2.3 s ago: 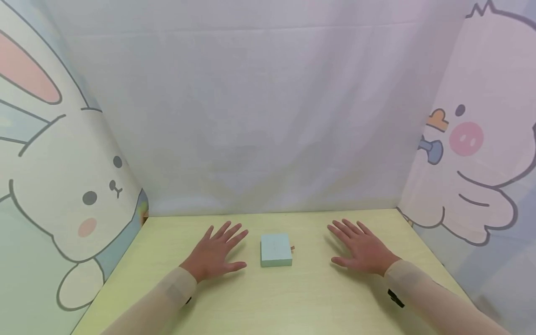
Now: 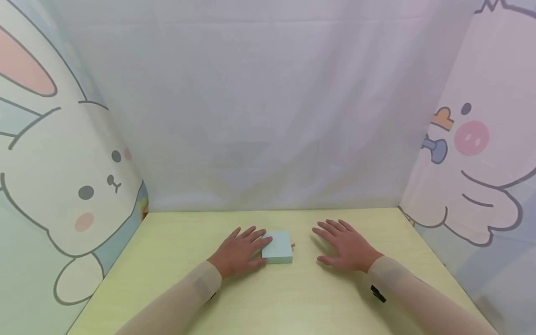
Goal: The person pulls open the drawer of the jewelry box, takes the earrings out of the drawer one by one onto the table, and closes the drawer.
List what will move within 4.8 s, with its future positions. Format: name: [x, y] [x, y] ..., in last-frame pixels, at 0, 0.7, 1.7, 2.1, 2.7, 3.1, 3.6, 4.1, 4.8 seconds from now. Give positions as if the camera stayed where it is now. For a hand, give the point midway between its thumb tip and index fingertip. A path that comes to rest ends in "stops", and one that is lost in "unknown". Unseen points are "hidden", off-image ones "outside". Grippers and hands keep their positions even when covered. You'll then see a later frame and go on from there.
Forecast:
right hand: [317, 246] [301, 247] [292, 249] [296, 249] [309, 247] [316, 247] [319, 249] [319, 243] [312, 251]

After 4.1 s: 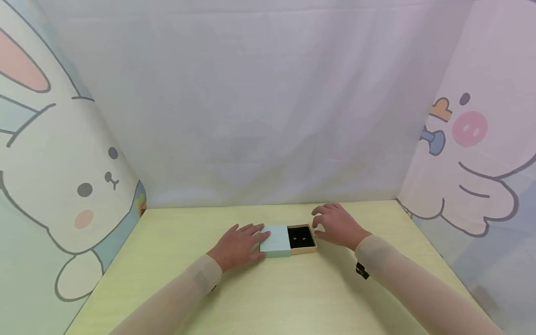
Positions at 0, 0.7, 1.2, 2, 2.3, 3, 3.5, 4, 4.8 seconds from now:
small stud earring: [304, 239] [303, 239] [303, 239] [302, 237] [301, 234] [299, 237] [294, 253] [292, 270] [290, 279]
right hand: [318, 235] [311, 243] [309, 244] [308, 241] [306, 236] [305, 239] [297, 253] [293, 271] [292, 280]

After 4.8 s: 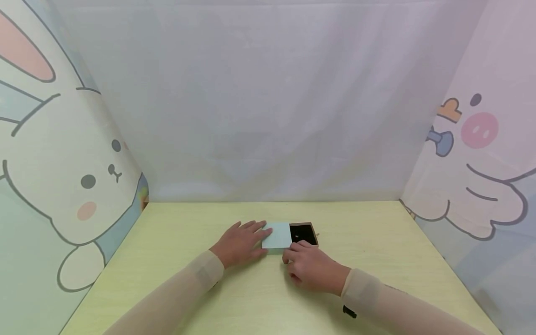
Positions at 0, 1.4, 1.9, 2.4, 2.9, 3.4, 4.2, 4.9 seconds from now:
small stud earring: [296, 236] [296, 236] [296, 236] [297, 235] [298, 233] [300, 236] [310, 269] [311, 277]
right hand: [293, 278] [304, 239] [302, 238] [301, 237] [302, 233] [306, 238] [313, 268] [314, 280]

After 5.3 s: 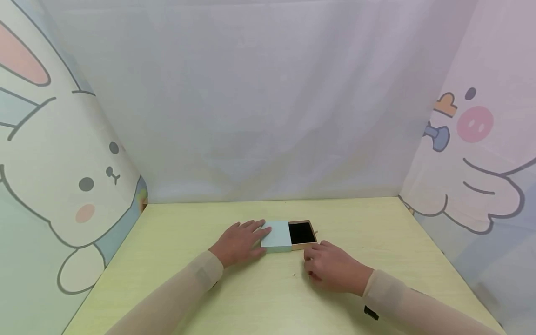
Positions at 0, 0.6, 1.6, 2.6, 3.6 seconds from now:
right hand: [313, 278] [321, 241] [318, 238] [304, 239] [294, 240]

